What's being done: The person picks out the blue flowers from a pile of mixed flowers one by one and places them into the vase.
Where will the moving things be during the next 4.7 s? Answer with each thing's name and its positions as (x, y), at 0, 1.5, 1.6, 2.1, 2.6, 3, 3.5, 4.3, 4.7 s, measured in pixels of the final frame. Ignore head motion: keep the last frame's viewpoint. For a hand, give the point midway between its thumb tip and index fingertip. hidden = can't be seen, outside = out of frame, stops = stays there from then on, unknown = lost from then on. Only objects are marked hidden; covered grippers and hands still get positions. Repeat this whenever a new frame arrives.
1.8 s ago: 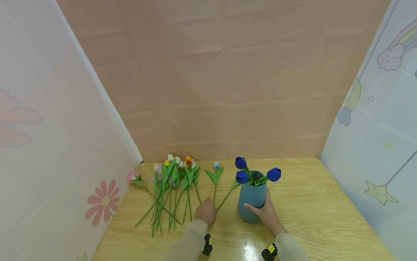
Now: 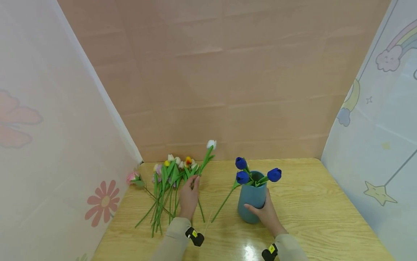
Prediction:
pale blue and white tulip: (200, 171) (210, 177) (210, 177) (210, 175) (218, 182) (221, 185) (221, 186) (250, 190) (253, 187)
left hand: (203, 178) (214, 180) (215, 180) (215, 178) (218, 181) (225, 189) (224, 189) (253, 191) (252, 191)

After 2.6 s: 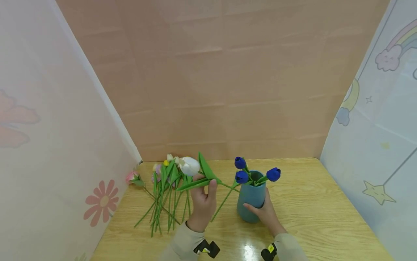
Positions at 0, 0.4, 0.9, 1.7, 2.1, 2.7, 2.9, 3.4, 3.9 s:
pale blue and white tulip: (218, 182) (220, 185) (220, 186) (250, 190) (253, 187) (254, 182) stops
left hand: (217, 181) (224, 189) (223, 190) (253, 191) (252, 191) (254, 193) (243, 198) (223, 209) (217, 217)

